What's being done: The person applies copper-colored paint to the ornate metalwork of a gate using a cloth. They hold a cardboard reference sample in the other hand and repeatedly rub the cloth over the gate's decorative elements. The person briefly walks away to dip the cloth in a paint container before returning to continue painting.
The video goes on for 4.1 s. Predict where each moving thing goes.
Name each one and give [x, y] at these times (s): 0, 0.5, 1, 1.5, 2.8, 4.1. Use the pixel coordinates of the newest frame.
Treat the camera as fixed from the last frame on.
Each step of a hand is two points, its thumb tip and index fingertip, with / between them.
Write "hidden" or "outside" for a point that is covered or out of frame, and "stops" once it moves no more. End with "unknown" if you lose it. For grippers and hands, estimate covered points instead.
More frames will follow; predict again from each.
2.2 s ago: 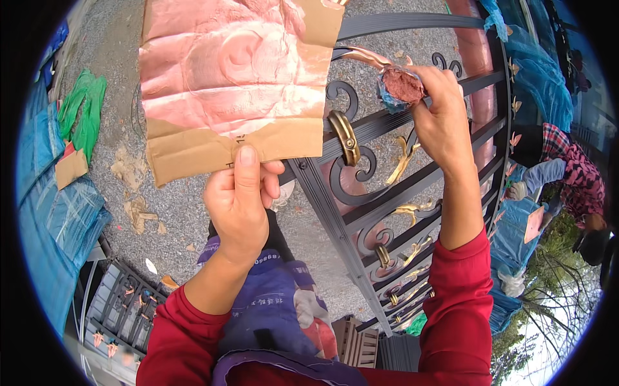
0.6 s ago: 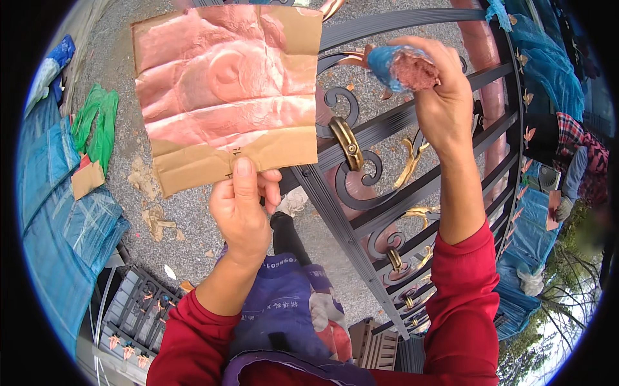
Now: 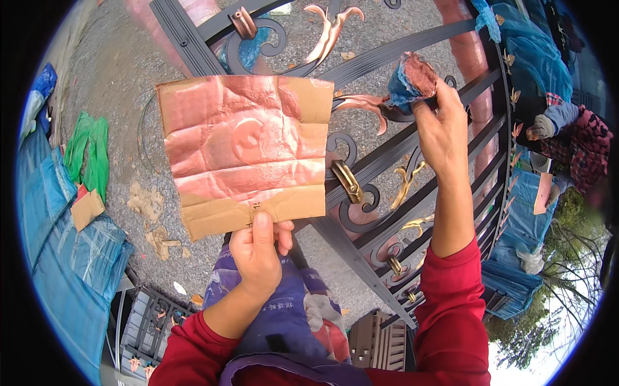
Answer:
cardboard sheet with copper paint: [247, 152] [221, 121] [359, 122] [388, 140] [234, 146] [231, 148]
painting cloth wrapped in blue plastic: [411, 81] [394, 84] [466, 152] [445, 162] [456, 91] [446, 133]
left hand: [256, 214]/[286, 224] [225, 195]/[262, 210] [357, 191]/[363, 212] [390, 204]/[386, 218] [248, 209]/[277, 212] [246, 212]/[271, 211]
right hand: [416, 100]/[413, 77] [416, 100]/[415, 76] [458, 158]/[464, 134] [444, 167]/[447, 146] [462, 100]/[456, 83] [462, 129]/[448, 115]

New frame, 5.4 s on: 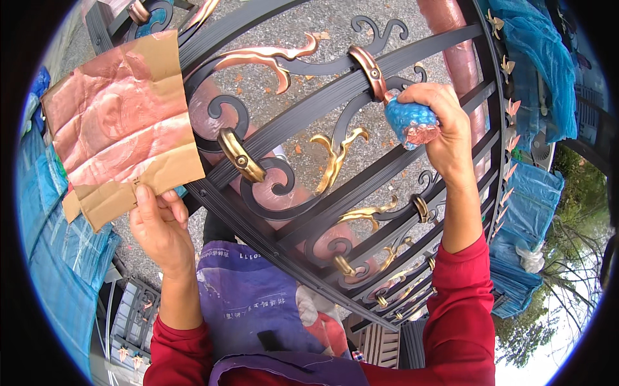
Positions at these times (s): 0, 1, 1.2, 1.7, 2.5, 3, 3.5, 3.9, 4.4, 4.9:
cardboard sheet with copper paint: [124, 127] [126, 128] [126, 125] [124, 129] [116, 129] [119, 130] [273, 188] [277, 204] [110, 193] [125, 198]
painting cloth wrapped in blue plastic: [411, 121] [407, 87] [417, 60] [402, 70] [419, 66] [460, 172] [360, 256] [328, 242] [373, 181] [281, 189]
left hand: [136, 189]/[164, 191] [138, 189]/[167, 191] [139, 188]/[168, 190] [136, 188]/[169, 190] [134, 184]/[163, 189] [131, 187]/[163, 186] [266, 254]/[278, 266] [270, 266]/[279, 274] [132, 234]/[162, 231] [148, 238]/[177, 237]
right hand: [410, 113]/[406, 94] [425, 83]/[400, 58] [432, 73]/[409, 42] [423, 74]/[402, 43] [426, 76]/[415, 47] [449, 174]/[461, 154] [351, 257]/[360, 237] [328, 248]/[326, 230] [387, 197]/[371, 167] [294, 177]/[267, 164]

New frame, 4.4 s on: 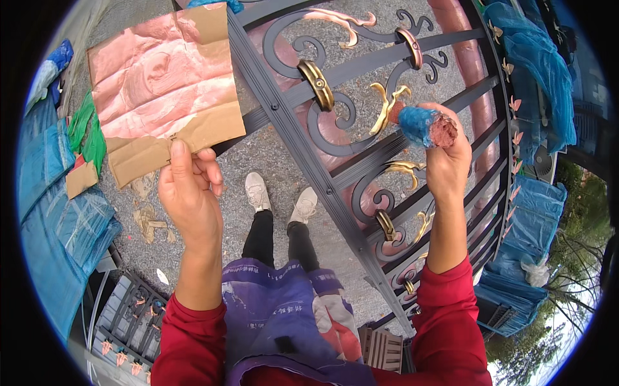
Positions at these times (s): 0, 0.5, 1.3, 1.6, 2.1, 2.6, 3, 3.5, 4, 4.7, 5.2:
cardboard sheet with copper paint: [166, 92] [173, 114] [176, 117] [181, 116] [176, 119] [177, 116] [212, 108] [270, 105] [186, 109] [172, 116] [178, 111]
painting cloth wrapped in blue plastic: [424, 125] [350, 122] [360, 134] [358, 114] [356, 123] [359, 122] [400, 119] [317, 120] [378, 67] [350, 56] [348, 38]
left hand: [174, 145]/[209, 154] [186, 163]/[219, 173] [186, 164]/[218, 174] [190, 163]/[222, 174] [186, 166]/[218, 175] [185, 164]/[218, 174] [222, 164]/[250, 180] [278, 172]/[288, 187] [203, 162]/[235, 176] [183, 164]/[216, 175] [188, 157]/[220, 169]
right hand: [434, 144]/[425, 109] [362, 113]/[343, 94] [359, 134]/[355, 108] [355, 119]/[354, 95] [356, 122]/[352, 99] [356, 128]/[354, 102] [392, 124]/[397, 98] [320, 122]/[313, 95] [370, 81]/[362, 65] [362, 54]/[337, 41] [358, 43]/[330, 29]

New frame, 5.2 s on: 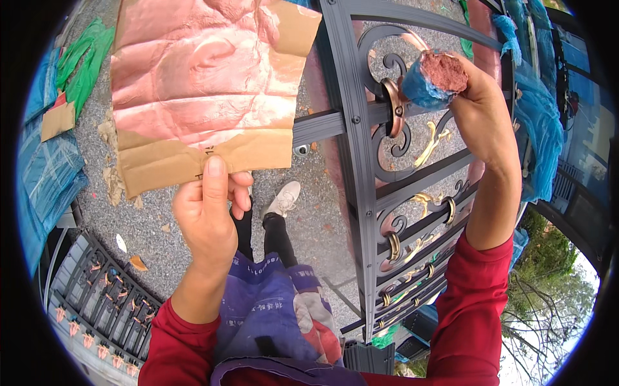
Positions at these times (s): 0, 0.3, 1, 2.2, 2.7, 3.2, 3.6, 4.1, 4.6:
cardboard sheet with copper paint: [208, 90] [210, 89] [220, 78] [212, 99] [210, 94] [209, 84] [209, 85] [218, 91] [340, 140]
painting cloth wrapped in blue plastic: [433, 79] [413, 95] [434, 82] [401, 141] [453, 89] [432, 97] [406, 95] [460, 89] [430, 174]
left hand: [210, 158]/[246, 179] [211, 156]/[247, 178] [217, 150]/[250, 173] [212, 164]/[247, 183] [208, 164]/[243, 182] [204, 155]/[241, 180] [204, 157]/[241, 178] [216, 163]/[251, 185] [332, 209]/[331, 215]
right hand: [439, 88]/[419, 62] [433, 97]/[413, 70] [440, 92]/[424, 65] [422, 134]/[405, 108] [448, 106]/[444, 95] [441, 108]/[431, 104] [425, 103]/[424, 102] [472, 107]/[461, 100] [416, 186]/[431, 163]

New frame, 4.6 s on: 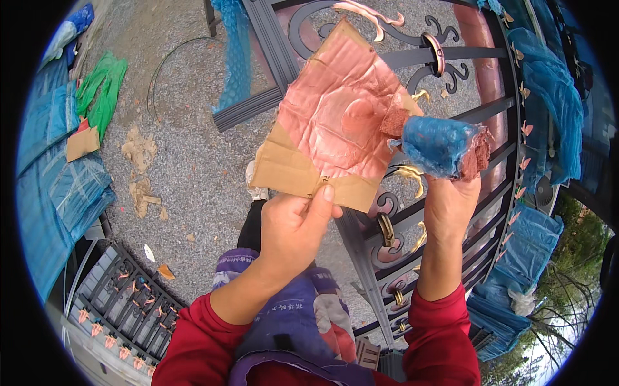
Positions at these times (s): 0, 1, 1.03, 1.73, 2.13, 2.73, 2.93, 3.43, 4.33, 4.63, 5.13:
cardboard sheet with copper paint: [334, 121] [217, 130] [218, 130] [212, 133] [212, 136] [211, 138] [211, 135] [203, 136] [218, 133] stops
painting cloth wrapped in blue plastic: [438, 146] [416, 113] [409, 112] [396, 104] [411, 83] [418, 82] [392, 94] [437, 90] [398, 129] [394, 128] [398, 111]
left hand: [332, 192]/[336, 202] [226, 190]/[255, 205] [226, 190]/[254, 205] [218, 188]/[250, 203] [218, 190]/[247, 205] [219, 190]/[249, 205] [217, 187]/[249, 203] [208, 188]/[240, 202] [221, 186]/[250, 202] stops
right hand: [425, 161]/[437, 134] [422, 129]/[426, 103] [416, 127]/[418, 102] [412, 115]/[409, 93] [422, 90]/[414, 69] [430, 87]/[413, 62] [414, 87]/[391, 69] [438, 97]/[432, 75] [404, 121]/[395, 106] [405, 124]/[385, 109] [412, 112]/[394, 99]

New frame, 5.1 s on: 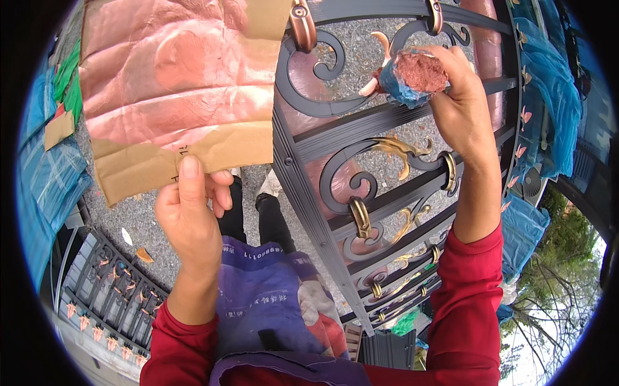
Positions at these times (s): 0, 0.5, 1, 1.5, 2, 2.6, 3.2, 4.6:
cardboard sheet with copper paint: [180, 87] [192, 81] [210, 76] [258, 64] [366, 79] [335, 15] outside [304, 3]
painting cloth wrapped in blue plastic: [412, 76] [427, 89] [432, 67] [473, 84] [446, 112] [464, 127] [474, 88] [464, 101]
left hand: [182, 159]/[223, 179] [195, 156]/[235, 175] [213, 160]/[240, 172] [255, 151]/[286, 180] [358, 162]/[354, 185] [317, 94]/[323, 143] [265, 39]/[288, 90] [286, 74]/[315, 127]
right hand: [429, 80]/[410, 61] [434, 89]/[421, 61] [445, 75]/[440, 49] [466, 97]/[472, 74] [437, 133]/[451, 96] [457, 143]/[466, 107] [470, 101]/[479, 77] [472, 119]/[477, 90]

